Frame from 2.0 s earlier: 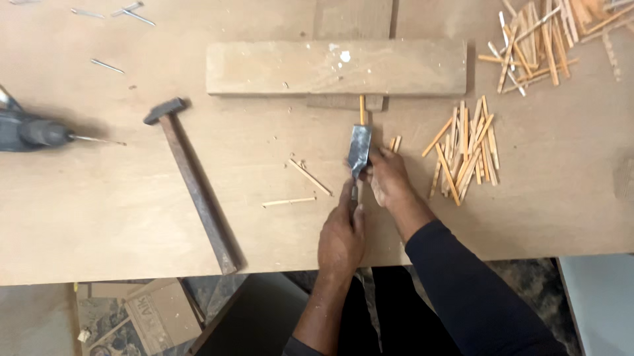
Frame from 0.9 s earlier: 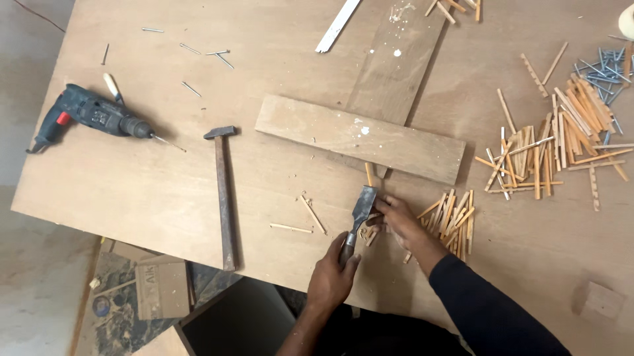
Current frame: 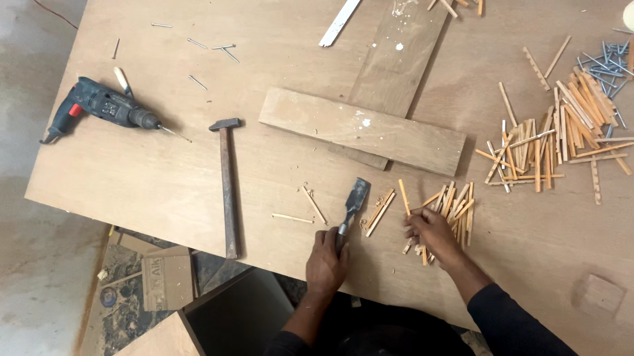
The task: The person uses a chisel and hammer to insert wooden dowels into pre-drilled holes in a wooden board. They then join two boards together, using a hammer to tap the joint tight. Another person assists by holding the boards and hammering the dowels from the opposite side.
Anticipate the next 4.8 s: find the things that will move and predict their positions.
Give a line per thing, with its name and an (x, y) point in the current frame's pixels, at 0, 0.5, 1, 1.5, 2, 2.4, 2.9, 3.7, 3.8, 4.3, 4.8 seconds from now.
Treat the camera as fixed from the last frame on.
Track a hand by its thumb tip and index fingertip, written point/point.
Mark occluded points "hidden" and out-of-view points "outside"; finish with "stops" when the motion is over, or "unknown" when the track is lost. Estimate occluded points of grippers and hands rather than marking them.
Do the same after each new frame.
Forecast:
short plank with white spots and label: (363, 131) (363, 131) (363, 131) (357, 132) (359, 141) (356, 139) (362, 144) (380, 150) (388, 153) (395, 77) (271, 34)
long plank with black printed stripes: (398, 54) (398, 54) (398, 54) (398, 54) (398, 54) (398, 54) (398, 54) (408, 63) (408, 68) (374, 31) (299, 12)
thin orange wooden dowel: (405, 200) (412, 211) (414, 228) hidden hidden hidden hidden hidden hidden hidden hidden
left hand: (347, 247)/(336, 228) (350, 245)/(339, 226) (293, 208)/(284, 189) (288, 114)/(274, 95) (280, 81)/(272, 96) (276, 77)/(269, 94) (283, 84)/(273, 102) (286, 102)/(291, 114) (285, 110)/(291, 124) (285, 153)/(278, 139) (217, 182)/(209, 178)
right hand: (410, 217)/(405, 219) (416, 230)/(417, 217) (413, 247)/(420, 229) (374, 145)/(384, 138) (331, 85)/(330, 66) (335, 81)/(328, 66) (334, 79)/(336, 59) (416, 174)/(395, 177) (420, 170)/(403, 174) (356, 117)/(367, 119) (244, 99)/(261, 13)

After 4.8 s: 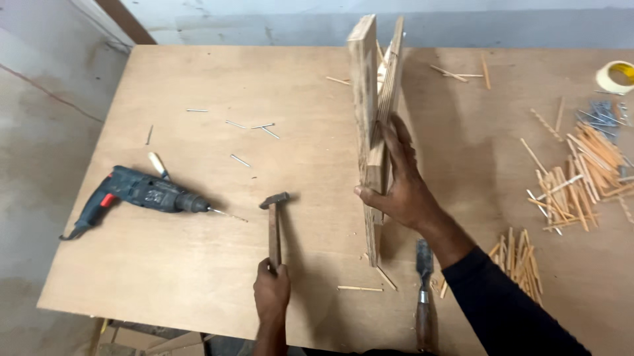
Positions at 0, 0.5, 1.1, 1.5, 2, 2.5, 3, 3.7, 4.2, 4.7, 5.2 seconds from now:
wood-handled hammer: (274, 252) (285, 182) (251, 246) (298, 229) (298, 246) (299, 259) (281, 284) (287, 286) (301, 294) outside outside
short plank with white spots and label: (367, 129) (324, 153) (323, 202) (310, 178) (318, 185) (384, 177) (455, 167) (445, 134) (428, 159) (334, 316) (317, 331)
long plank with black printed stripes: (388, 109) (359, 122) (366, 120) (393, 109) (397, 111) (393, 110) (388, 137) (314, 146) stops
left hand: (284, 265)/(270, 262) (317, 176)/(306, 172) (256, 255)/(252, 252) (287, 270)/(266, 245) (297, 270)/(286, 272) (300, 279)/(289, 282) (288, 300)/(285, 306) (294, 306)/(289, 311) (320, 321)/(313, 326) outside outside
right hand: (353, 190)/(382, 118) (370, 144)/(390, 127) (374, 126)/(376, 137) (397, 118)/(398, 130) (406, 119)/(402, 129) (413, 102)/(410, 113) (398, 146)/(402, 163) (414, 153)/(463, 135) (445, 207)/(451, 187) (366, 340)/outside (353, 345)/(336, 350)

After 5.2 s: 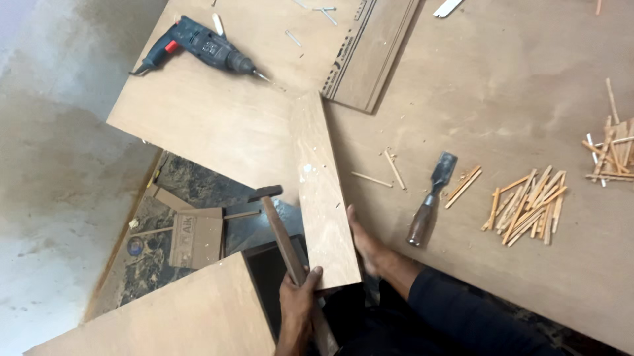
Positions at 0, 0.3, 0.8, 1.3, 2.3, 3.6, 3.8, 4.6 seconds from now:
wood-handled chisel: (432, 197) (432, 197) (438, 193) (495, 207) (499, 213) stops
wood-handled hammer: (292, 262) (259, 267) (245, 250) (252, 237) (275, 184) (349, 282) (370, 262) (354, 309)
short plank with white spots and label: (323, 188) (304, 188) (292, 197) (322, 234) (357, 205) (386, 214) (388, 213) (381, 262)
thin pale wooden dowel: (371, 179) (393, 173) (430, 162) (425, 169) stops
thin pale wooden dowel: (394, 170) (394, 170) (435, 161) stops
small bunch of wooden dowels: (463, 186) (463, 186) (468, 178) (518, 192) hidden hidden hidden hidden
left hand: (317, 270)/(308, 271) (283, 272)/(276, 272) (258, 289)/(248, 276) (237, 275)/(240, 251) (274, 208)/(272, 207) (355, 311)/(345, 300) (370, 297)/(358, 280) (355, 342)/(346, 331)
right hand: (351, 211)/(335, 219) (346, 202)/(348, 171) (400, 199)/(421, 169) (452, 223)/(472, 193) (400, 253)/(421, 206) (398, 265)/(426, 222) (393, 271)/(422, 229) (397, 336)/(429, 282)

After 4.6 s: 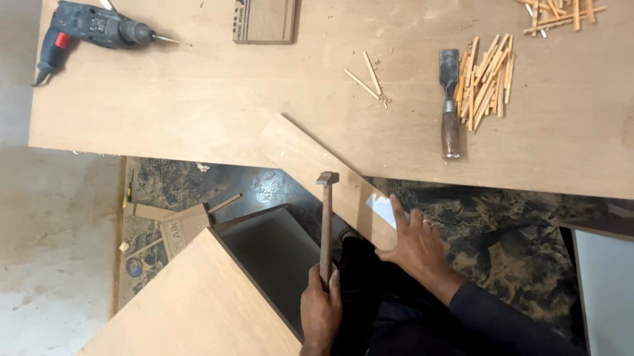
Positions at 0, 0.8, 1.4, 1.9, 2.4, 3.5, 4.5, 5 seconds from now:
wood-handled hammer: (326, 242) (327, 234) (342, 238) (333, 227) (332, 234) (299, 233) (312, 200) (329, 185)
short plank with white spots and label: (339, 188) (342, 181) (346, 182) (343, 174) (346, 183) (329, 114) (342, 126) (369, 139)
left hand: (334, 272)/(325, 266) (332, 265)/(321, 263) (341, 268)/(329, 268) (341, 265)/(331, 262) (338, 266)/(329, 263) (314, 257)/(312, 265) (327, 231)/(313, 220) (337, 220)/(325, 214)
right hand: (376, 255)/(393, 193) (376, 251)/(397, 189) (377, 249)/(397, 188) (380, 244)/(398, 185) (376, 249)/(398, 187) (359, 171)/(374, 118) (376, 162)/(365, 126) (407, 173)/(395, 138)

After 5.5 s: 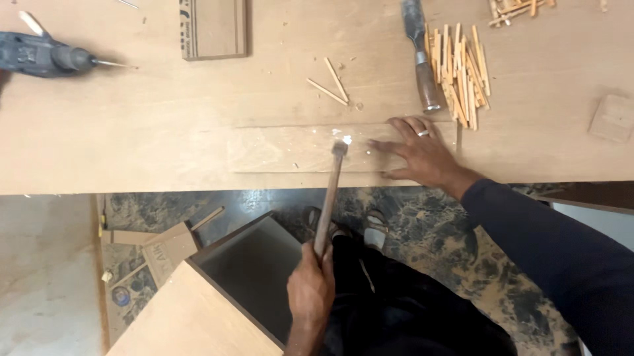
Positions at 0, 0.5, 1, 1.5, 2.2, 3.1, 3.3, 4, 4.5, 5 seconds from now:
wood-handled chisel: (420, 54) (420, 54) (420, 54) (420, 54) (420, 54) (392, 72) (355, 79) (345, 224) (357, 257) (367, 250)
wood-handled hammer: (325, 218) (324, 226) (321, 222) (314, 206) (253, 70) (238, 84) stops
thin orange wooden dowel: hidden hidden hidden hidden hidden hidden hidden (398, 157) (370, 188) (372, 188)
left hand: (331, 250)/(319, 249) (335, 253)/(321, 249) (329, 246)/(319, 248) (329, 240)/(319, 245) (252, 78)/(239, 59) (384, 90)/(386, 89) (365, 101)/(362, 100) (356, 253)/(335, 229) (362, 292)/(351, 258) (376, 284)/(362, 253)
right hand: (383, 180)/(370, 145) (384, 181)/(370, 144) (385, 181)/(371, 144) (388, 184)/(375, 145) (371, 177)/(369, 114) (392, 103)/(383, 104) (420, 104)/(420, 101) (405, 178)/(403, 188) (374, 217)/(365, 218) (378, 216)/(368, 219)

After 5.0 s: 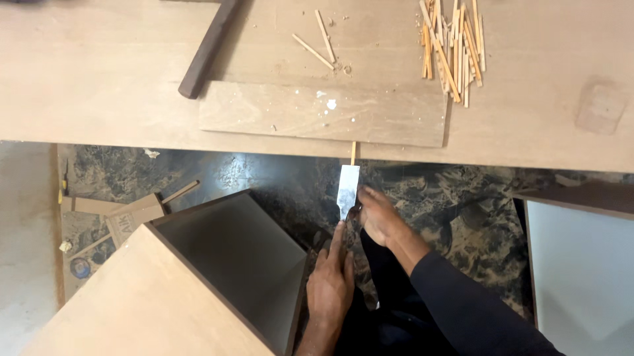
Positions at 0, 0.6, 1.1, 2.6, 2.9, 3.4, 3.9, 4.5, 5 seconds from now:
wood-handled chisel: (343, 222) (358, 226) (363, 229) (376, 215) (372, 213) (367, 220) (373, 211) (373, 216) (372, 232)
thin orange wooden dowel: (354, 159) (372, 163) (373, 163) (374, 153) (368, 152) (365, 160) (370, 154) (371, 157) (382, 175)
left hand: (349, 256)/(336, 223) (364, 257)/(352, 222) (373, 264)/(359, 228) (383, 243)/(368, 210) (380, 231)/(366, 200) (374, 237)/(362, 206) (377, 233)/(364, 201) (375, 236)/(364, 206) (378, 250)/(368, 220)
right hand: (357, 188)/(346, 191) (372, 190)/(366, 192) (376, 188)/(368, 185) (375, 184)/(369, 187) (370, 182)/(363, 183) (370, 184)/(363, 181) (372, 178)/(362, 182) (377, 175)/(369, 174) (387, 172)/(381, 178)

